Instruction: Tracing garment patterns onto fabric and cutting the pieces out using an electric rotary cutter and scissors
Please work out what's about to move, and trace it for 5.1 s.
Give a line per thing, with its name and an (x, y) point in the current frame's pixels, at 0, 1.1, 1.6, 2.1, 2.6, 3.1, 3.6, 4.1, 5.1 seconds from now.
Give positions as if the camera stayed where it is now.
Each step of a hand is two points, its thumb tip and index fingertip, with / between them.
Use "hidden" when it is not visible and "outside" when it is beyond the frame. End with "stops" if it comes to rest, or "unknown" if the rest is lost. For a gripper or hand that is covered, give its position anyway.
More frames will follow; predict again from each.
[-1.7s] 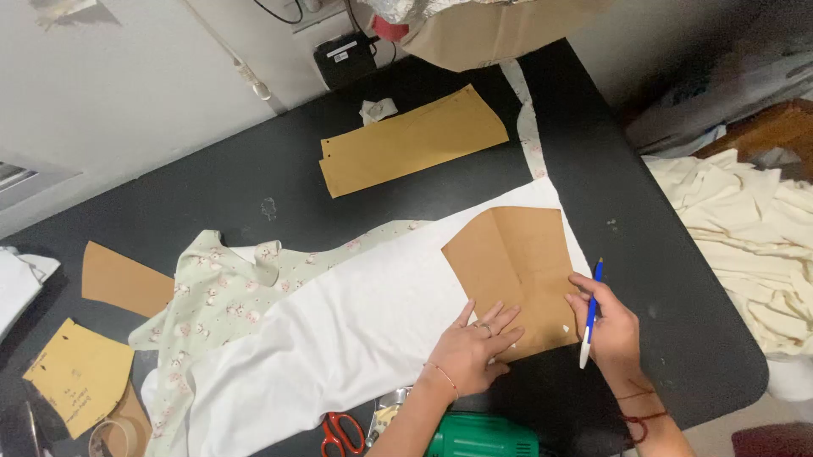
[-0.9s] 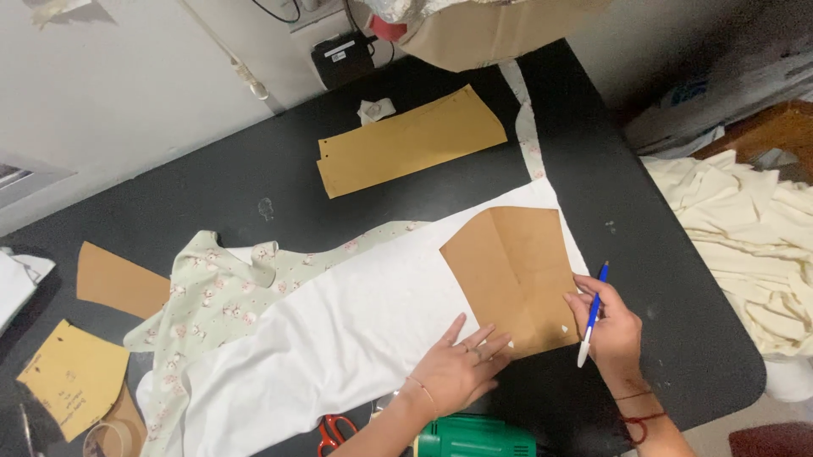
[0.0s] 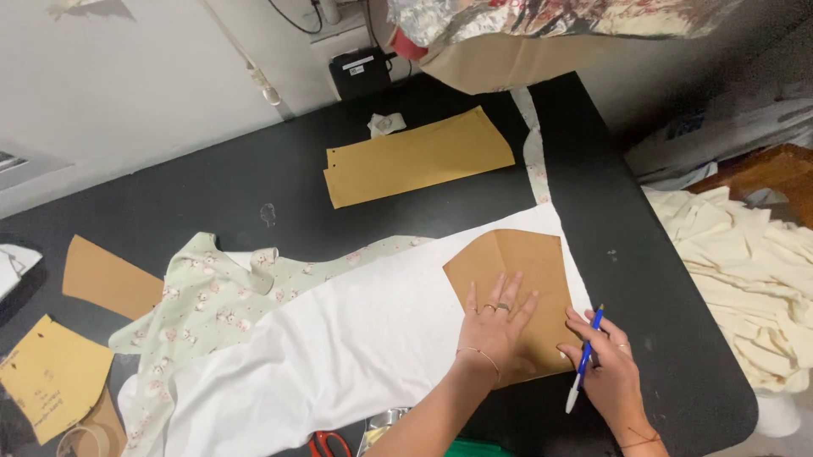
brown paper sleeve pattern: (518, 298) (514, 296) (515, 302) (515, 302) (515, 302) (515, 302) (515, 302) (515, 302) (542, 327)
blue and white pen: (584, 358) (642, 321) (597, 274) (627, 425) (496, 339) (475, 292) (471, 232) (521, 227) (640, 339)
left hand: (528, 354)/(536, 294) (540, 329)/(538, 281) (533, 296)/(551, 259) (527, 308)/(549, 260) (549, 384)/(543, 357) (554, 379)/(552, 350) (519, 320)/(514, 334) (512, 346)/(501, 286) (489, 299)/(487, 287)
right hand: (563, 348)/(567, 321) (614, 285)/(598, 274) (577, 262)/(579, 252) (605, 404)/(608, 387) (488, 353)/(490, 362) (472, 308)/(471, 314) (459, 243)/(458, 244) (504, 233)/(505, 232) (625, 338)/(655, 367)

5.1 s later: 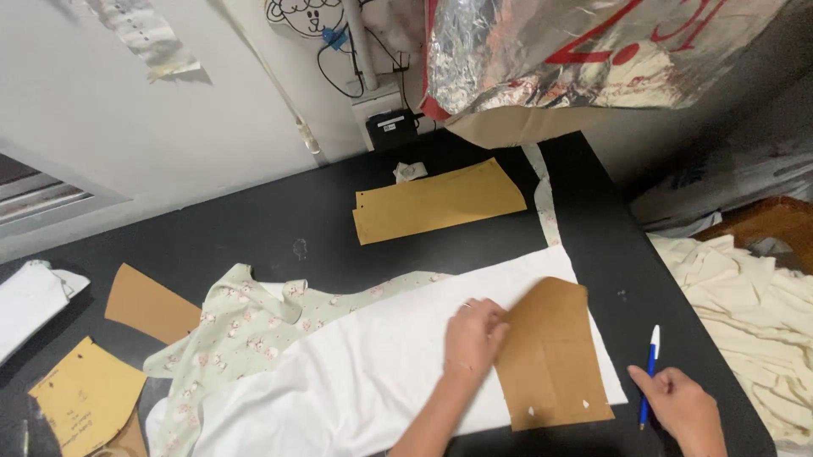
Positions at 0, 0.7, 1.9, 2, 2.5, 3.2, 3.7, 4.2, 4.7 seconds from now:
brown paper sleeve pattern: (553, 357) outside hidden hidden hidden hidden hidden hidden hidden
green electric rotary cutter: outside outside outside outside outside outside outside outside (531, 446)
left hand: (502, 329)/(500, 317) outside outside outside outside (367, 411)/(371, 407) (470, 432)/(481, 419) (466, 439)/(474, 429) (459, 438)/(464, 428)
right hand: (635, 373)/(666, 402) outside outside outside outside outside outside outside (494, 437)/(527, 430)

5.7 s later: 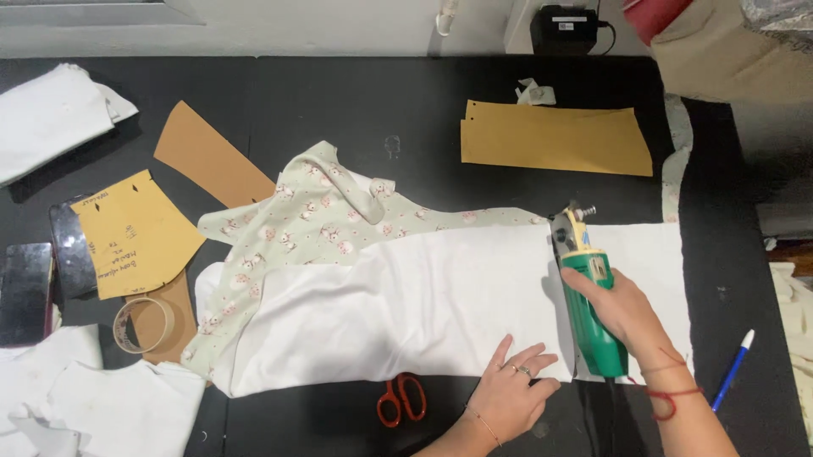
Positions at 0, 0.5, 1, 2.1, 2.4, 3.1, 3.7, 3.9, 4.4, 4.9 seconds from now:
green electric rotary cutter: (591, 294) (625, 345) outside (742, 456) (739, 445) (739, 405) (735, 353) (730, 339) (733, 407) (711, 423)
large green floral fabric with white reverse: (362, 279) (331, 270) (349, 272) stops
white fabric sleeve piece: (635, 292) (635, 292) (638, 304) (628, 301) (628, 301) (628, 301) (628, 301) (628, 301) (603, 331) (557, 355)
narrow floral and white fabric strip: (676, 160) (676, 160) (676, 160) (676, 160) (676, 160) (676, 160) (676, 160) (676, 160) (698, 223) (687, 255)
left hand: (542, 394)/(552, 389) (463, 322)/(457, 284) (653, 419)/(662, 379) (671, 404)/(687, 395) (674, 402)/(688, 397) (672, 403)/(686, 398) (666, 405)/(679, 397) (668, 406)/(678, 399) (595, 429)/(599, 423) (620, 400)/(618, 371)
right hand: (564, 271)/(573, 288) (608, 342)/(611, 318) outside outside/(734, 444) (725, 444)/(729, 437) (726, 380)/(730, 379) (724, 328)/(717, 335) (720, 313)/(719, 323) (724, 417)/(719, 400) (692, 434)/(698, 415)

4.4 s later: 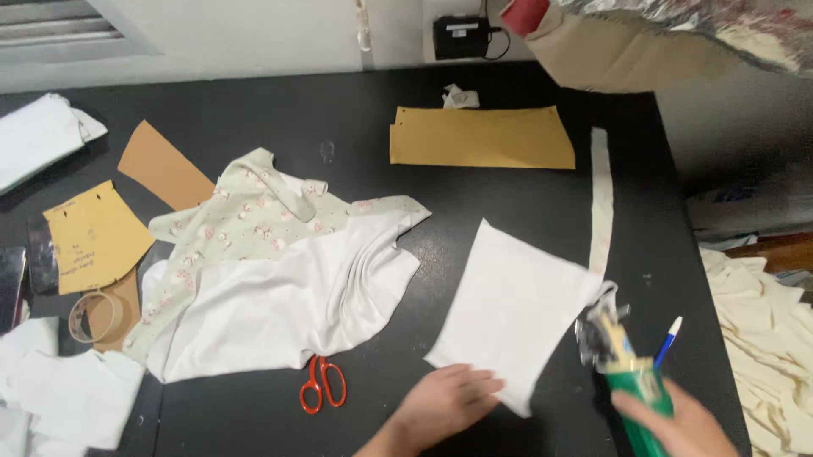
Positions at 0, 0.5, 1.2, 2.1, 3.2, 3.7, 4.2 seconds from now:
green electric rotary cutter: (634, 387) (612, 401) (601, 361) (579, 298) (543, 272) (516, 268) (489, 272)
white fabric sleeve piece: (512, 315) (473, 342) (459, 348) stops
narrow floral and white fabric strip: (601, 207) (591, 236) (586, 221) stops
left hand: (489, 407)/(494, 402) (516, 379)/(518, 352) (513, 367)/(520, 357) (510, 370)/(517, 352) (517, 359)/(518, 338) (517, 364)/(519, 337) (483, 351)/(492, 347)
right hand: (617, 394)/(626, 381) (585, 412)/(601, 396) (564, 370)/(578, 342) (545, 318)/(543, 287) (511, 303)/(525, 276) (487, 296)/(493, 272) (461, 299)/(477, 277)

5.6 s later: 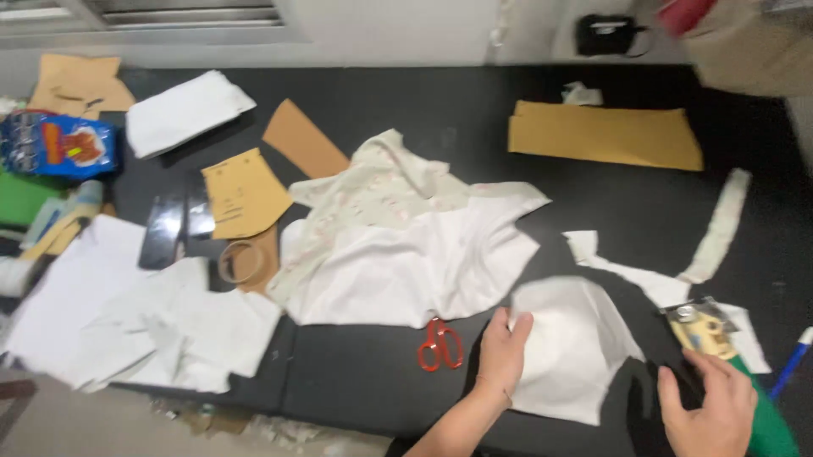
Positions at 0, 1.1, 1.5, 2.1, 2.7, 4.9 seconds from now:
red-handled scissors: (440, 344) outside outside outside outside outside
white fabric sleeve piece: (569, 347) (501, 369) stops
left hand: (526, 313)/(522, 312) (430, 427)/(415, 417) (515, 432)/(541, 416) (515, 433)/(545, 418) (515, 433)/(546, 420) (524, 452)/(553, 437)
right hand: (667, 368)/(690, 351) outside outside outside outside/(579, 455) outside

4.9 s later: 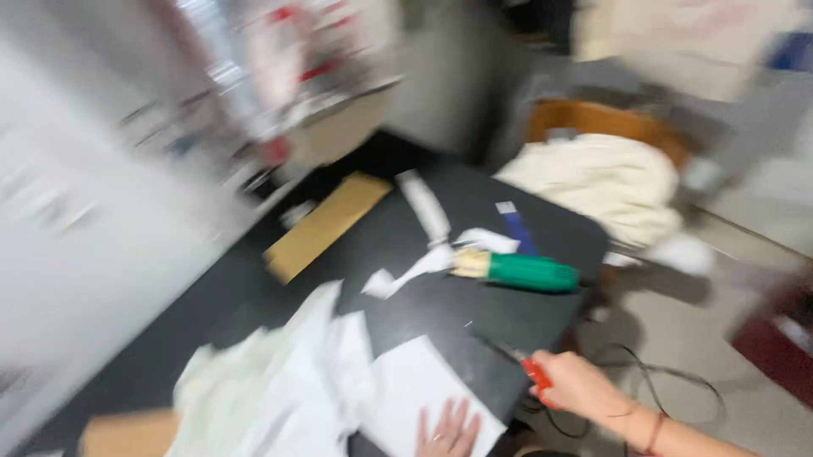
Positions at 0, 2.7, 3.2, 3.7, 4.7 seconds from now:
white fabric sleeve piece: (426, 400) hidden hidden (309, 415) outside
left hand: (475, 446)/(474, 413) outside outside outside outside

